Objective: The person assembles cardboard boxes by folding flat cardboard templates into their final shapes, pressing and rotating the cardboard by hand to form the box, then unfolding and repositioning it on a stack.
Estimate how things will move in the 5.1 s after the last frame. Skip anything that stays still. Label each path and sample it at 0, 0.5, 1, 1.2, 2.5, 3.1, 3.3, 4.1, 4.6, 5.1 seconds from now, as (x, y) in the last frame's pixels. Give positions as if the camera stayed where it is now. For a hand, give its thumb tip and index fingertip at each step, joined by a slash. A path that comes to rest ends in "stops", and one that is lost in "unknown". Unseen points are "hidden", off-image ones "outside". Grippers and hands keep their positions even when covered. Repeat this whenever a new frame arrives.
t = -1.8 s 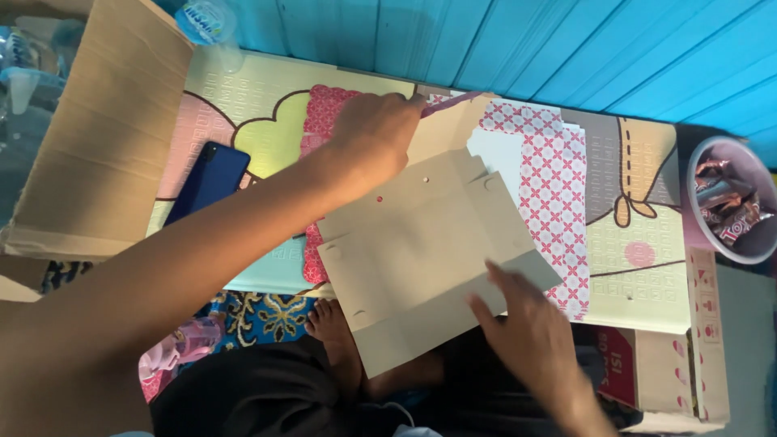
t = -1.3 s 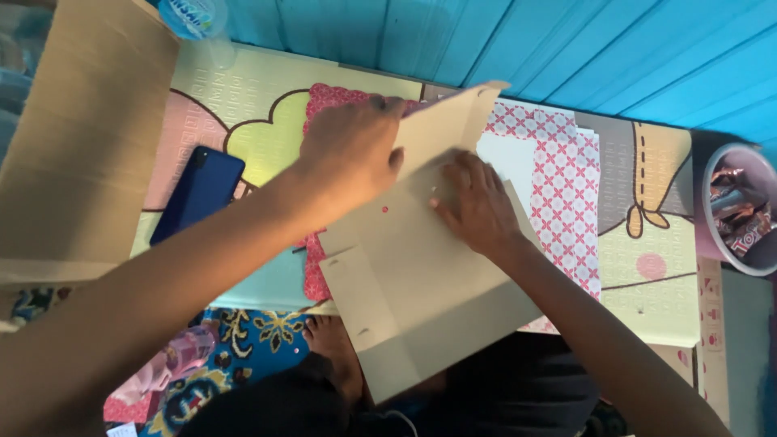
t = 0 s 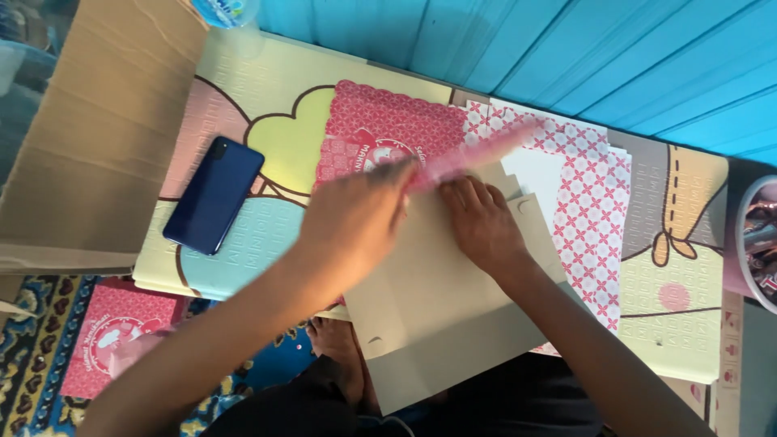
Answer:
pink and brown cardboard box template: (437, 249) (452, 229) (467, 239) (467, 245) (450, 238) (445, 231) (454, 247) (457, 258) stops
left hand: (397, 207)/(411, 170) (389, 194)/(398, 149) (373, 210)/(390, 200) (360, 213)/(398, 198) (388, 204)/(418, 181) (389, 173)/(407, 142) (409, 248)/(438, 217) (522, 219)/(506, 173) (427, 316)/(445, 203) (411, 269)/(444, 228)
right hand: (455, 210)/(444, 186) (427, 233)/(403, 204) (409, 244)/(391, 225) (407, 242)/(390, 225) (460, 207)/(478, 195) (457, 204)/(464, 168) (455, 209)/(469, 181) (451, 209)/(468, 181) (445, 208)/(461, 180) (455, 212)/(463, 173)

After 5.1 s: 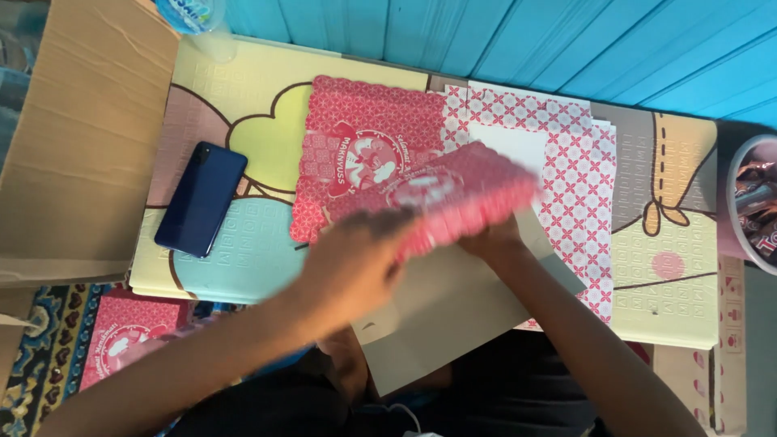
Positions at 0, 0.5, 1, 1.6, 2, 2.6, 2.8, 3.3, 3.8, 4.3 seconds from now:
pink and brown cardboard box template: (439, 245) (437, 246) (432, 245) (431, 252) (431, 247) (432, 243) (431, 225) (435, 222) (436, 223) (440, 236)
left hand: (393, 262)/(424, 218) (384, 241)/(413, 217) (367, 210)/(383, 201) (375, 234)/(396, 217) (374, 208)/(389, 183) (370, 220)/(384, 206) (343, 140)/(343, 127) (357, 141)/(340, 108) (349, 141)/(342, 123) (354, 202)/(355, 192)
right hand: (441, 201)/(446, 161) (442, 200)/(448, 170) (441, 207)/(439, 190) (450, 204)/(436, 177) (413, 216)/(412, 199) (408, 215)/(408, 194) (410, 216)/(405, 184) (387, 226)/(377, 198) (378, 235)/(370, 204) (388, 243)/(390, 239)

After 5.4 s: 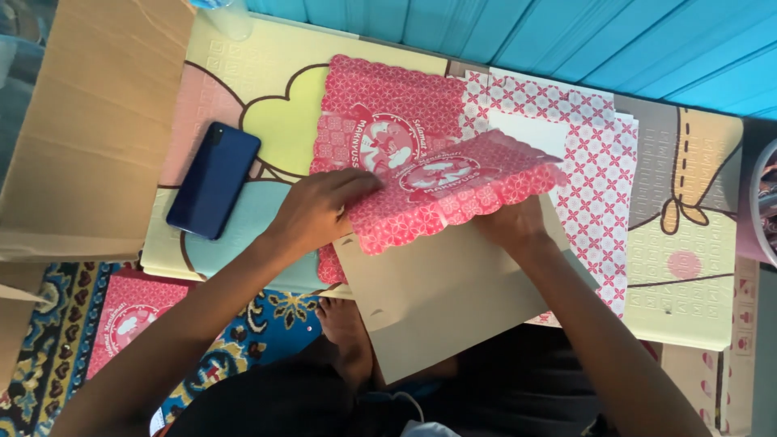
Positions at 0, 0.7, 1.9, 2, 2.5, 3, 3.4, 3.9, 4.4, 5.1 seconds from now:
pink and brown cardboard box template: (449, 237) (440, 239) (489, 298) (482, 304) (492, 301) (511, 299) (533, 285) (520, 266) (506, 249) (484, 234)
left hand: (370, 199)/(377, 187) (361, 196)/(362, 175) (477, 283)/(471, 218) (501, 271)/(494, 215) (505, 268)/(528, 209) (501, 278)/(516, 227) (471, 295)/(491, 245) (438, 234)/(436, 173) (445, 268)/(460, 234) (417, 279)/(423, 238)
right hand: (457, 187)/(464, 172) (460, 188)/(459, 156) (557, 305)/(547, 293) (538, 310)/(523, 293) (565, 318)/(558, 282) (595, 304)/(591, 292) (627, 296)/(619, 276) (637, 236)/(564, 183) (599, 340)/(618, 317) (468, 370)/(515, 345)

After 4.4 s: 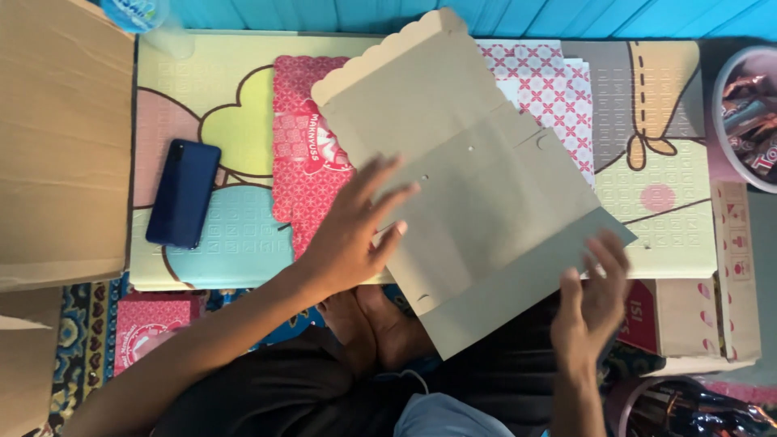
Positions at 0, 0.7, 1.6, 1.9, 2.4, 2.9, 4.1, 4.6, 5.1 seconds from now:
pink and brown cardboard box template: (461, 194) (453, 191) (462, 178) (464, 176) (474, 205) (468, 211) (479, 198) (474, 191) (469, 186)
left hand: (405, 223)/(415, 188) (394, 246)/(394, 205) (411, 278)/(427, 235) (424, 264)/(436, 219) (436, 226)/(441, 196) (440, 226)/(437, 189) (447, 225)/(444, 178) (452, 242)/(445, 182) (453, 248)/(447, 186)
right hand: (569, 269)/(587, 244) (459, 327)/(505, 297) (622, 166)/(606, 119) (606, 134)/(590, 104) (557, 121)/(574, 116) (546, 137)/(554, 137) (580, 157)/(570, 124) (580, 160)/(576, 138) (589, 169)/(581, 163)

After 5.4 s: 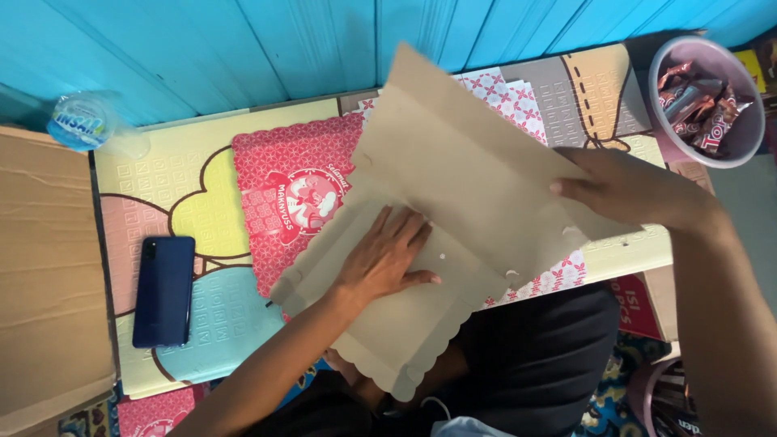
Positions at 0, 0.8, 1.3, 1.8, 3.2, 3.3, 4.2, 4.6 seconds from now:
pink and brown cardboard box template: (437, 218) (432, 218) (418, 225) (414, 219) (402, 208) (399, 210) (402, 216) (398, 217)
left hand: (441, 281)/(425, 225) (445, 293)/(433, 236) (444, 293)/(435, 243) (447, 284)/(437, 247) (452, 291)/(450, 250) (451, 292)/(448, 252) (389, 238)/(372, 206) (387, 237)/(372, 210)
right hand: (549, 186)/(541, 172) (535, 186)/(527, 182) (529, 202)/(514, 187) (522, 186)/(513, 183) (515, 177)/(521, 190) (513, 189)/(506, 190) (522, 186)/(515, 178) (519, 188)/(514, 186)

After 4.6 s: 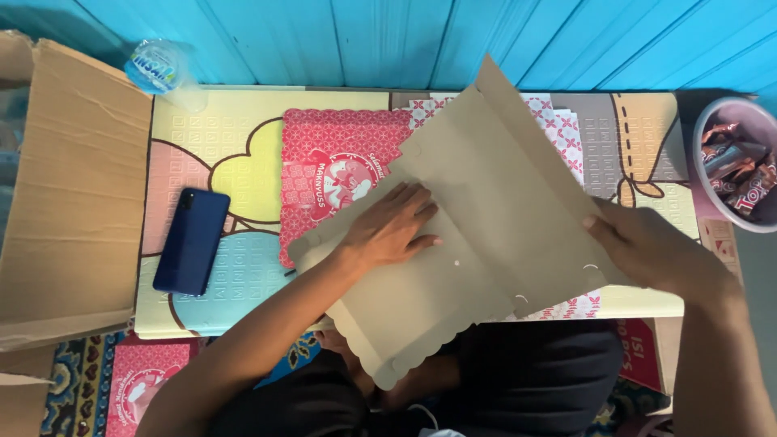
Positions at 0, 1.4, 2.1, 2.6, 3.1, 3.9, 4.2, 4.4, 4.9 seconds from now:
pink and brown cardboard box template: (455, 225) (450, 221) (440, 215) (442, 214) (441, 211) (437, 208) (437, 213) (437, 210) (453, 239)
left hand: (442, 242)/(428, 213) (439, 247)/(428, 215) (438, 253)/(432, 223) (439, 257)/(439, 232) (445, 267)/(445, 240) (452, 285)/(459, 260) (452, 298)/(471, 266) (454, 298)/(471, 269) (456, 233)/(504, 223)
right hand: (587, 219)/(577, 217) (590, 211)/(577, 209) (577, 239)/(588, 267) (582, 236)/(611, 262) (574, 245)/(582, 266) (587, 220)/(563, 204) (577, 223)/(562, 216) (568, 222)/(557, 230) (596, 161)/(557, 149)

